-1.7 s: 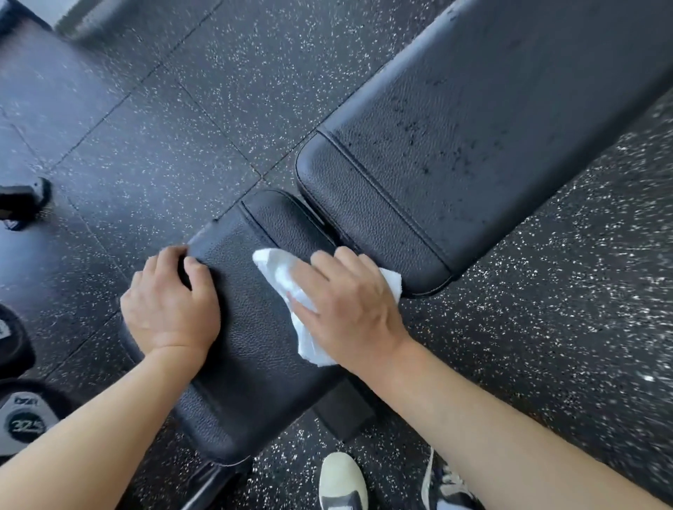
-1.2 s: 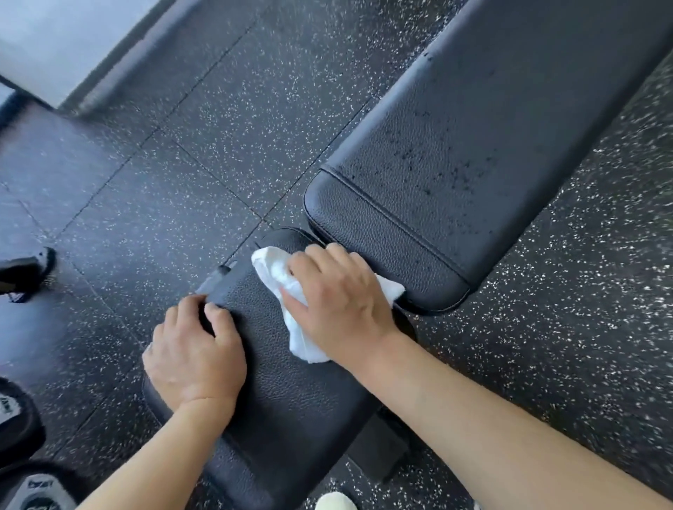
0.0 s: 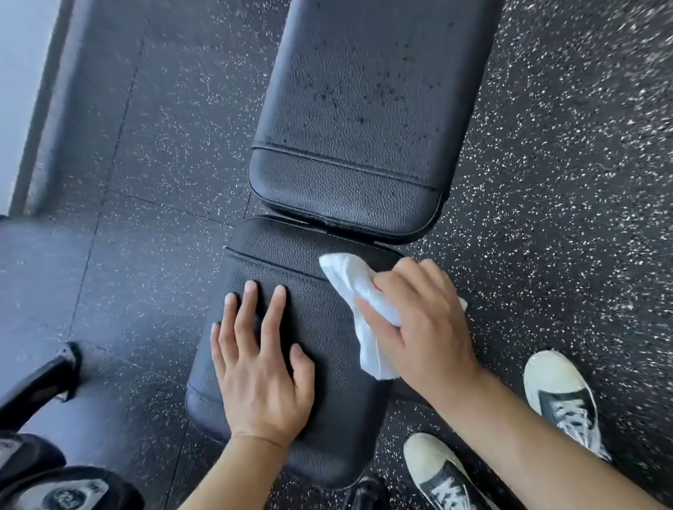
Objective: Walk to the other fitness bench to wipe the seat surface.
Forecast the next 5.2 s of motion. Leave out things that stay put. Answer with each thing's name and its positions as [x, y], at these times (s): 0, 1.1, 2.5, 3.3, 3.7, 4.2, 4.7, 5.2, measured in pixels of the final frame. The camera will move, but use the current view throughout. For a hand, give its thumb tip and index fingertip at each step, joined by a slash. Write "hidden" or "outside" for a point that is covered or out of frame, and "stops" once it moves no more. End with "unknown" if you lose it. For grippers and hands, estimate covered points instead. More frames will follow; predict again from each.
white cleaning wipe: [374, 308] [400, 331] [374, 317] [356, 280] [249, 246] [321, 266] [261, 257] [391, 202]
left hand: [293, 347]/[272, 290] [292, 342]/[273, 286] [293, 342]/[273, 288] [295, 342]/[272, 288] [293, 342]/[271, 294] [293, 340]/[271, 288] [292, 345]/[275, 296] [281, 241]/[256, 217]
right hand: [367, 289]/[383, 295] [410, 310]/[418, 342] [366, 312]/[375, 305] [342, 265]/[354, 258] [227, 242]/[214, 223] [303, 259]/[319, 253] [244, 259]/[255, 245] [369, 204]/[386, 191]

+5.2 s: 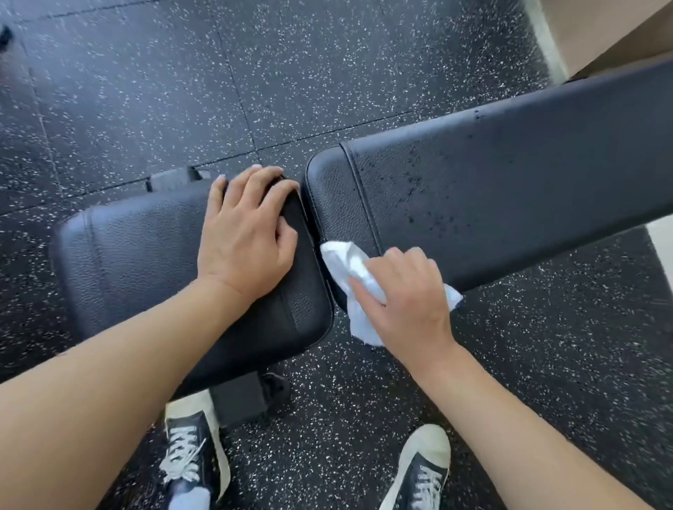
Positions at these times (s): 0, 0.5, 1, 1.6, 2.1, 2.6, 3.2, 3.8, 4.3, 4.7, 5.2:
white cleaning wipe: [368, 287] [324, 191] [351, 165] [423, 269] [321, 201] [371, 150] [450, 188] [442, 128] [384, 186] [320, 218] [392, 282]
right hand: [356, 273]/[373, 278] [317, 172]/[333, 176] [342, 144]/[360, 154] [413, 244]/[427, 260] [315, 185]/[329, 188] [364, 128]/[376, 131] [446, 165]/[461, 187] [438, 105]/[451, 129] [382, 167]/[399, 179] [318, 203]/[331, 211] [393, 262]/[402, 278]

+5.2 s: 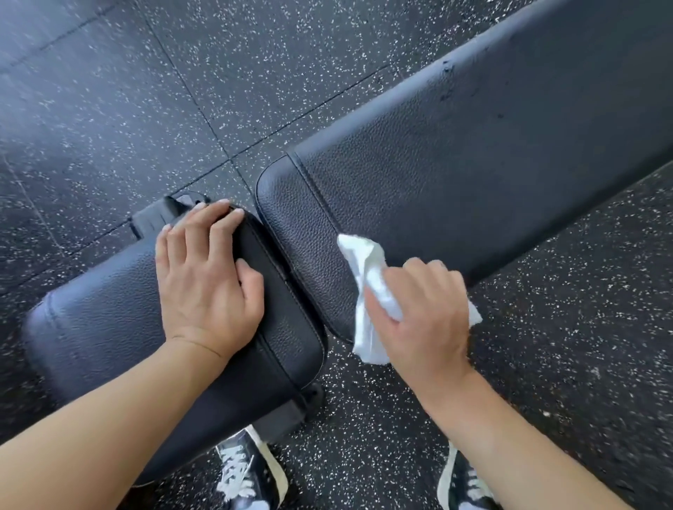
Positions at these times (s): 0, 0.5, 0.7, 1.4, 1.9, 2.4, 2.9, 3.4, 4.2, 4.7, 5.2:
white cleaning wipe: [380, 297] [277, 169] [325, 258] [334, 213] [557, 161] [407, 175] [476, 180] [415, 77] [461, 86] [530, 44] [457, 107]
left hand: [240, 262]/[232, 215] [242, 259]/[234, 212] [240, 259]/[232, 215] [237, 258]/[232, 216] [335, 141]/[315, 136] [333, 142]/[306, 135] [336, 143]/[310, 139] [336, 136]/[312, 134] [335, 145]/[317, 141] [334, 144]/[315, 139] [336, 139]/[316, 135]
right hand: [375, 275]/[391, 288] [263, 150]/[268, 141] [322, 241]/[336, 244] [321, 190]/[348, 190] [554, 138]/[577, 159] [408, 155]/[419, 158] [464, 158]/[485, 167] [402, 57]/[418, 61] [458, 65]/[472, 81] [533, 12]/[544, 37] [445, 91]/[466, 89]

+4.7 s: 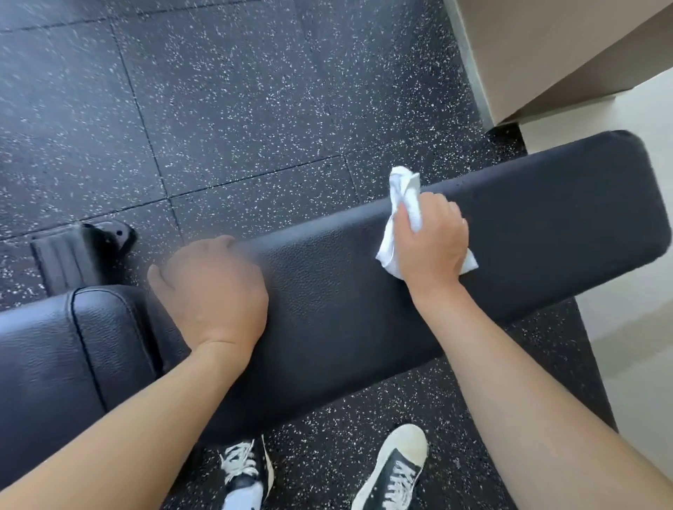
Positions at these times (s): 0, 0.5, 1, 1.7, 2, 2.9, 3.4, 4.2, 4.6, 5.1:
white cleaning wipe: [406, 224] [342, 258] [289, 316] [295, 312] [361, 313] [418, 282] [271, 283] [491, 347] [452, 286] [430, 233]
left hand: [234, 262]/[223, 247] [236, 259]/[225, 244] [233, 259]/[225, 242] [232, 260]/[224, 244] [233, 259]/[223, 243] [236, 259]/[226, 245] [225, 262]/[223, 245] [393, 223]/[374, 200] stops
right hand: [410, 204]/[416, 222] [334, 244]/[351, 247] [278, 297]/[293, 302] [284, 294]/[299, 295] [353, 297]/[367, 300] [413, 266]/[427, 281] [263, 271]/[279, 268] [494, 334]/[494, 340] [447, 267]/[455, 276] [427, 215]/[435, 220]

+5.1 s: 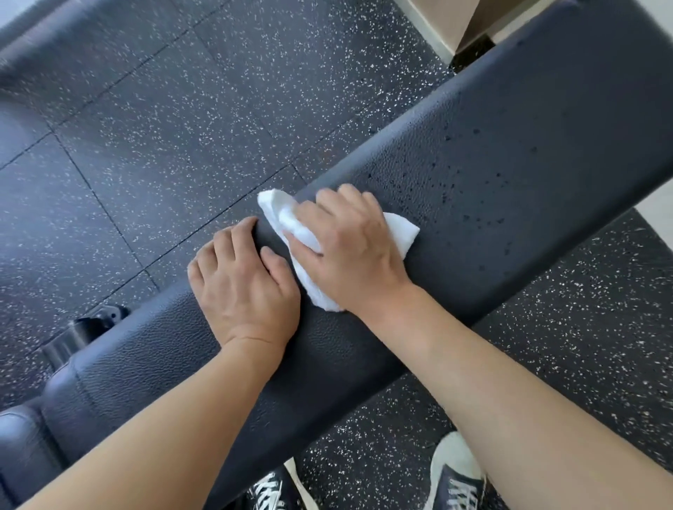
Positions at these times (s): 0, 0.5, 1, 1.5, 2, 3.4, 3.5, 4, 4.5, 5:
white cleaning wipe: [313, 245] [307, 213] [335, 270] [321, 241] [367, 317] [307, 264] [355, 262] [306, 226] [497, 174] [367, 163]
right hand: [299, 226]/[314, 227] [291, 200]/[300, 198] [320, 254]/[328, 245] [304, 223]/[320, 227] [351, 296]/[374, 304] [293, 246]/[308, 245] [349, 248]/[356, 245] [296, 219]/[301, 198] [493, 150]/[513, 169] [357, 149]/[373, 145]

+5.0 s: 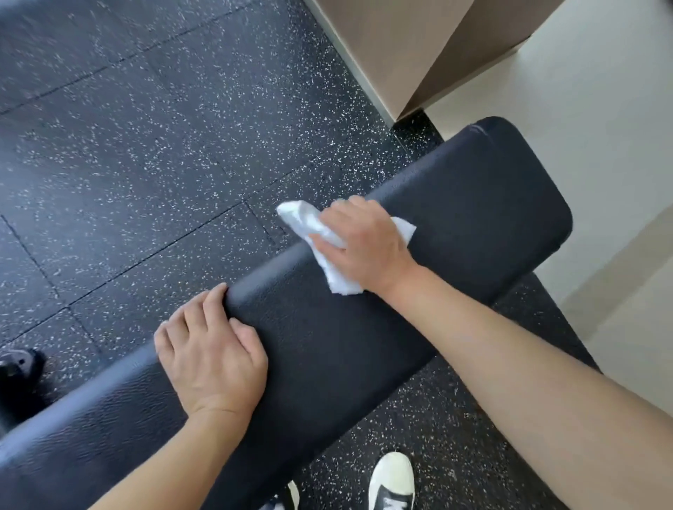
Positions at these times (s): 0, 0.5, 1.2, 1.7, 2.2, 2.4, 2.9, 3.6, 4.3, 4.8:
white cleaning wipe: [331, 242] [234, 247] [317, 363] [447, 312] [522, 266] [478, 280] [521, 250] [472, 238] [422, 232] [452, 161]
left hand: [231, 323]/[214, 292] [233, 322]/[215, 292] [234, 328]/[220, 289] [354, 301]/[369, 262] [373, 275]/[391, 243] [370, 274]/[381, 245] [370, 276]/[381, 246] [370, 275]/[375, 248] [370, 278]/[374, 247] [365, 280]/[372, 247]
right hand: [323, 230]/[337, 228] [221, 241]/[234, 238] [315, 341]/[321, 344] [444, 301]/[457, 306] [526, 253]/[534, 267] [480, 274]/[482, 252] [524, 237]/[533, 253] [469, 230]/[480, 226] [409, 223]/[426, 212] [455, 145]/[455, 147]

